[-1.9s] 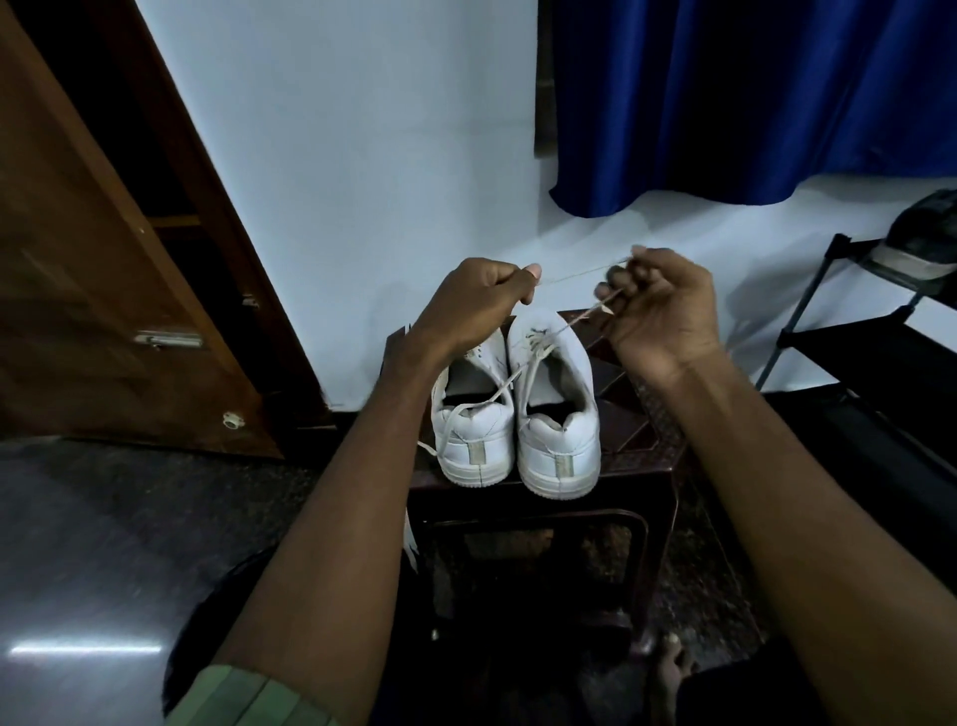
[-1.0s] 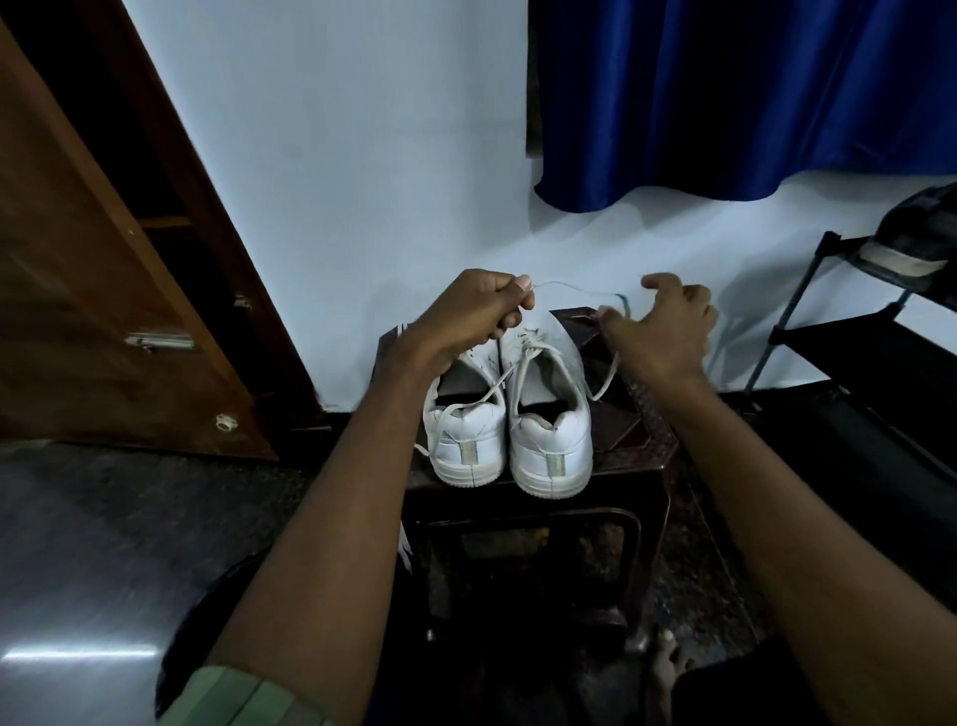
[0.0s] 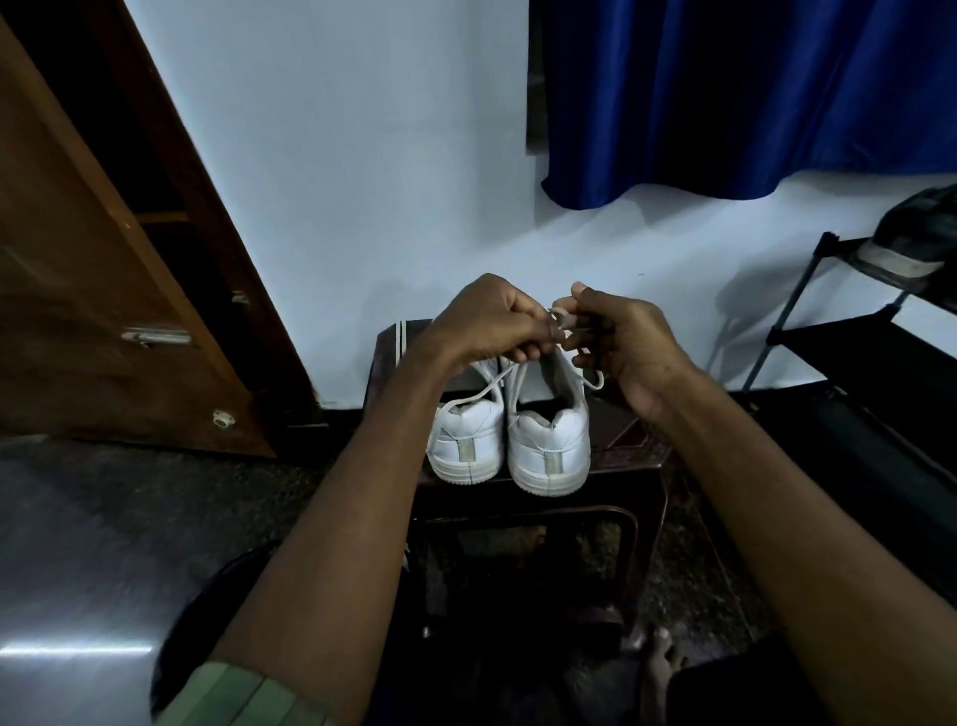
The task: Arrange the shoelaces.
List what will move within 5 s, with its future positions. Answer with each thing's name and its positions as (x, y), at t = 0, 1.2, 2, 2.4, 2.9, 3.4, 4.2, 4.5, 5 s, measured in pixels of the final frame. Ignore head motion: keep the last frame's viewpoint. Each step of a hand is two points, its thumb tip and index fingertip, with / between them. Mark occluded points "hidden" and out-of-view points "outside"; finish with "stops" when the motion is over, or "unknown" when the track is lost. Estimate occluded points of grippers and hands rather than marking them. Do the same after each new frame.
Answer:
white shoelace: (556, 329) (546, 327) (551, 341) (561, 341) (557, 346) (550, 341) (550, 333) (548, 344) (584, 338)
left hand: (554, 335)/(549, 343) (538, 324)/(535, 326) (551, 347)/(548, 335) (564, 348)/(558, 337) (557, 354)/(547, 339) (552, 348)/(555, 337) (512, 259)/(515, 277) (533, 281)/(530, 299) (545, 349)/(548, 339)
right hand: (566, 298)/(556, 312) (541, 349)/(561, 343) (575, 371)/(572, 358) (577, 369)/(572, 360) (573, 374)/(565, 359) (576, 362)/(570, 352) (608, 307)/(614, 318) (593, 307)/(614, 332) (641, 284)/(649, 302)

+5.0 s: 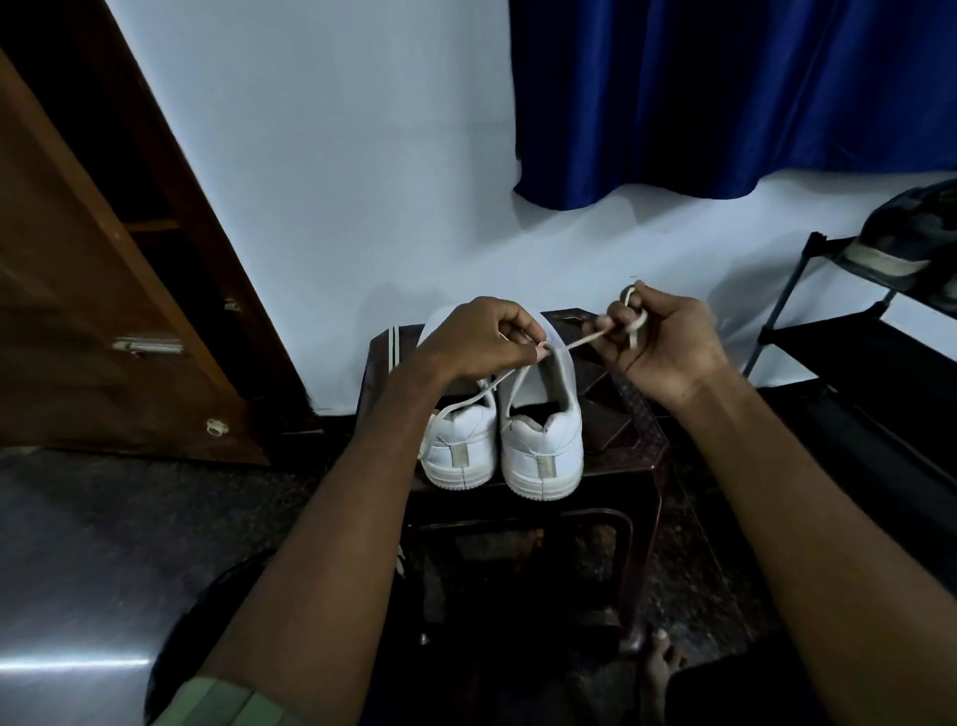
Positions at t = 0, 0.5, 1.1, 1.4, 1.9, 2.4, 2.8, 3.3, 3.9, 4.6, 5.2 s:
white shoelace: (576, 341) (527, 347) (524, 347) (526, 346) (523, 348) stops
left hand: (536, 353)/(539, 343) (492, 325)/(508, 326) (511, 337)/(510, 336) (505, 330)/(509, 332) (512, 340)/(516, 342) (514, 339)/(504, 326) (516, 351)/(519, 353) (514, 339)/(512, 344) (518, 364)/(519, 359) (517, 352)/(516, 353) (516, 353)/(493, 358)
right hand: (630, 287)/(639, 305) (562, 352)/(559, 349) (537, 340)/(529, 339) (540, 334)/(536, 336) (545, 343)/(532, 343) (544, 345)/(547, 338) (545, 348)/(539, 350) (547, 346)/(543, 347) (549, 358)/(542, 353) (550, 352)/(550, 353) (554, 354)/(567, 373)

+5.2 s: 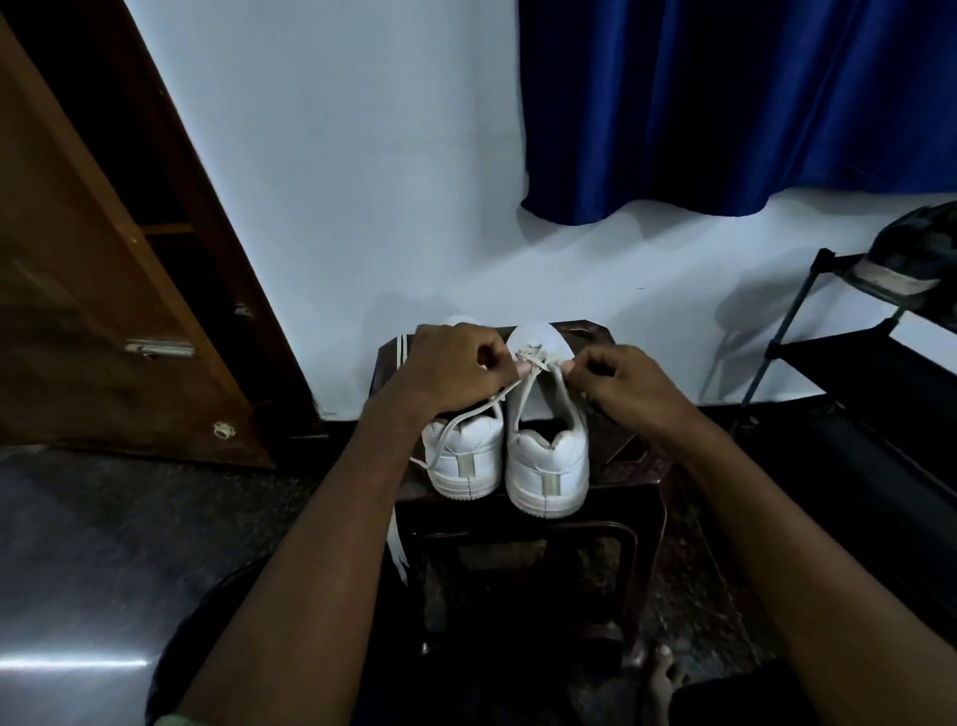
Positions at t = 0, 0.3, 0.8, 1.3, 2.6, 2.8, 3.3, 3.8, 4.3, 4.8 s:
white shoelace: (535, 365) (541, 362) (539, 367) (533, 367) (529, 375) (531, 375) (520, 350) (578, 212) (583, 74) outside
left hand: (524, 364)/(501, 368) (514, 353)/(513, 370) (506, 326)/(509, 340) (496, 311)/(496, 328) (455, 338)/(447, 337) (452, 319)/(453, 329) (545, 267)/(536, 323) (561, 41)/(552, 129) outside outside
right hand: (562, 366)/(574, 385) (589, 343)/(580, 363) (583, 349)/(595, 347) (590, 332)/(594, 346) (615, 329)/(610, 351) (614, 311)/(604, 343) (527, 337)/(528, 337) (602, 89)/(580, 95) outside outside

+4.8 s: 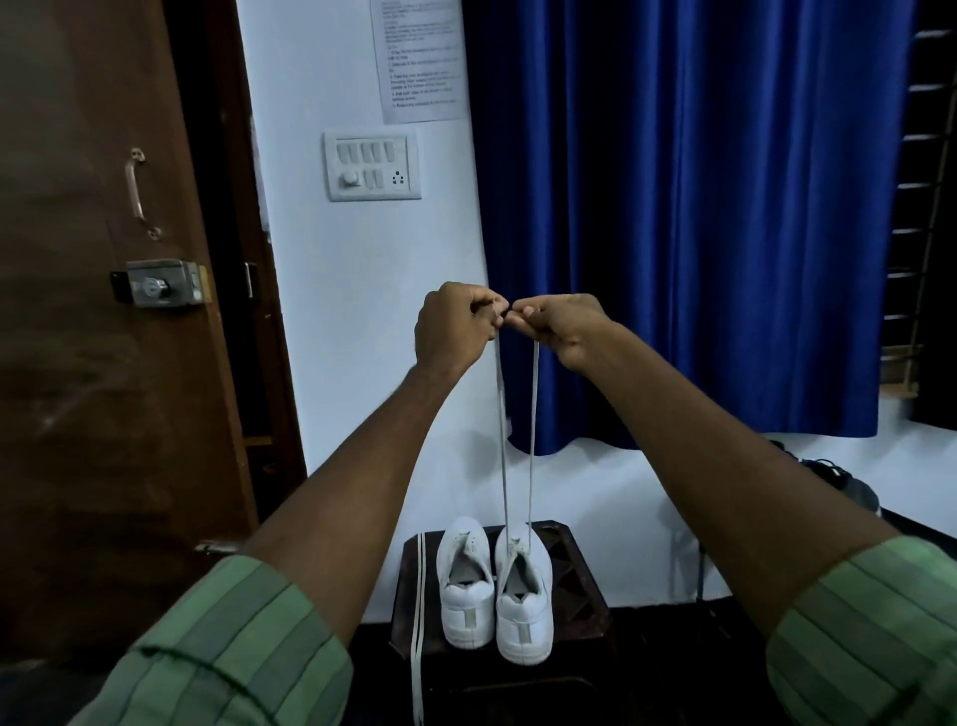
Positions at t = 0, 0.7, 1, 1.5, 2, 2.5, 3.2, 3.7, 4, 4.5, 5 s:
white sneaker: (523, 594) (523, 594) (523, 594) (523, 594) (526, 605) (523, 593) (536, 577) (523, 559) (531, 579) stops
white shoelace: (519, 412) (511, 407) (509, 406) (510, 402) (522, 389) (525, 375) (528, 395) (527, 403) (523, 433) (520, 453) (521, 448)
left hand: (495, 304)/(503, 311) (500, 290)/(500, 290) (502, 289)/(501, 288) (499, 281)/(500, 277) (514, 267)/(512, 283) (529, 306)/(533, 327) (518, 378)/(524, 388) (509, 377)/(525, 385) (515, 404)/(525, 412) (520, 409)/(523, 424) (524, 398)/(531, 413)
right hand: (527, 317)/(517, 314) (515, 310)/(500, 319) (512, 303)/(496, 314) (500, 294)/(493, 304) (530, 258)/(514, 257) (531, 233)/(512, 233) (545, 302)/(534, 306) (561, 333)/(548, 333) (551, 377)/(541, 379) (554, 427)/(545, 430) (521, 425)/(506, 423)

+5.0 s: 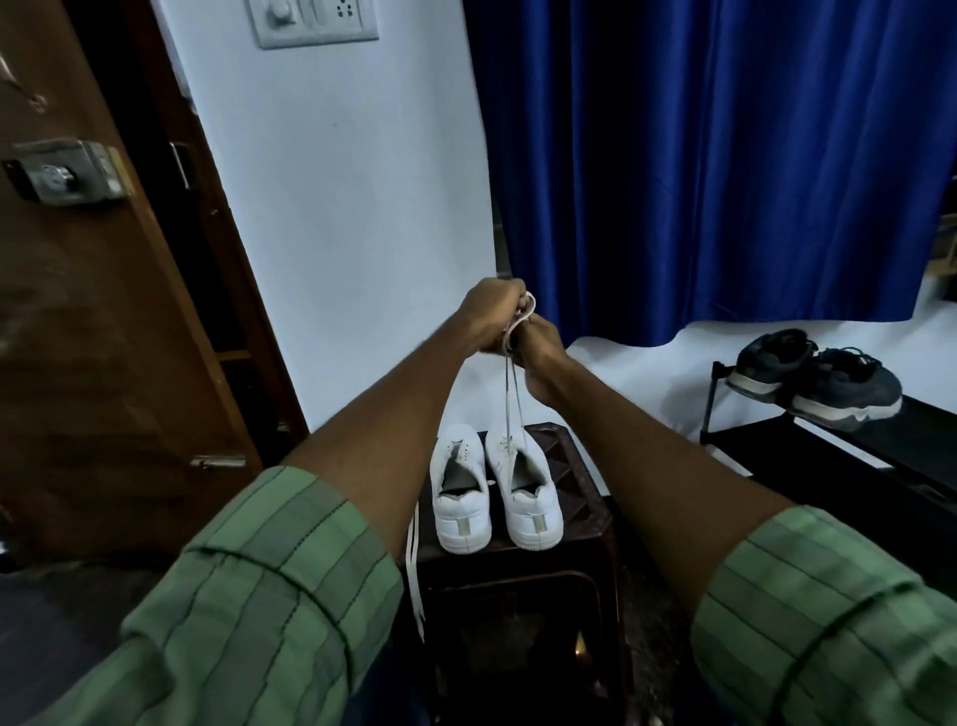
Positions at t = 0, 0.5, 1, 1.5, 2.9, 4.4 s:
white sneaker: (523, 488) (514, 490) (514, 480) (516, 482) (519, 507) (530, 478)
white shoelace: (511, 352) (515, 336) (520, 382) (513, 405) (516, 477) (523, 451)
white shoelace: (413, 561) (413, 561) (413, 561) (413, 561) (413, 561) (373, 543)
left hand: (514, 293)/(522, 311) (515, 408)/(526, 419) (525, 369)/(523, 398) (518, 379)/(514, 391) (506, 493)/(508, 493) (431, 460)/(426, 467)
right hand: (512, 325)/(494, 324) (526, 333)/(524, 310) (532, 339)/(517, 370) (512, 401)/(512, 410) (523, 501)/(517, 496) (449, 482)/(451, 471)

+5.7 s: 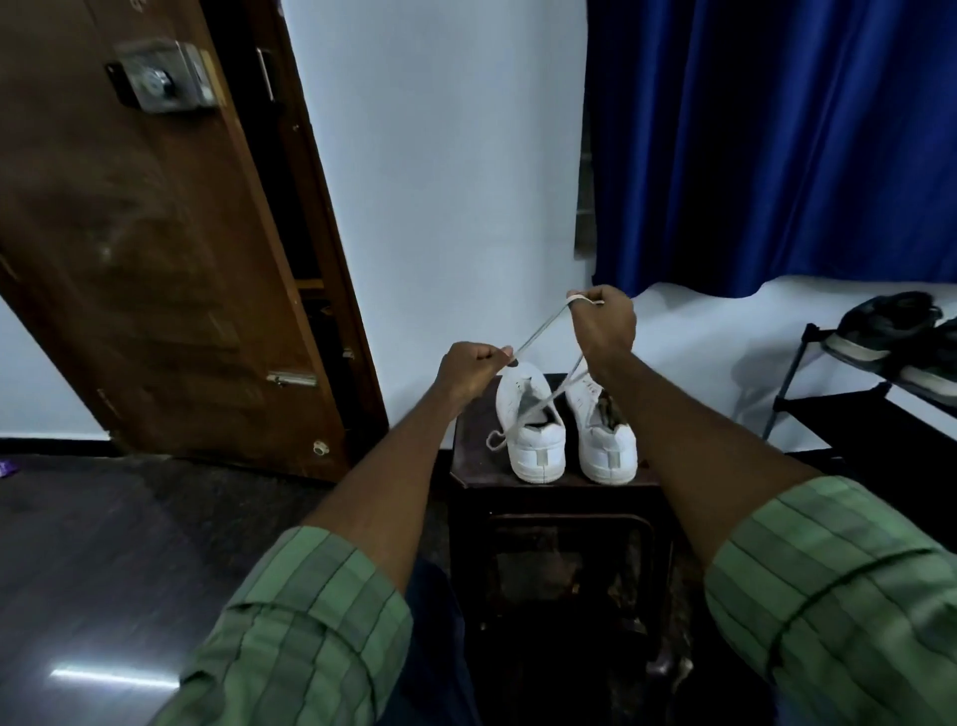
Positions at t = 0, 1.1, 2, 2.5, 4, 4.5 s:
white shoelace: (550, 337) (587, 307) (553, 350) (563, 346) (542, 373) (538, 371)
left hand: (508, 347)/(512, 364) (534, 342)/(548, 342) (544, 357)/(545, 356) (540, 354)/(540, 355) (530, 386)/(539, 382) (533, 381)/(531, 384)
right hand: (576, 294)/(576, 303) (631, 264)/(613, 244) (562, 356)/(559, 369) (596, 356)/(590, 349) (556, 381)/(542, 380) (549, 380)/(536, 373)

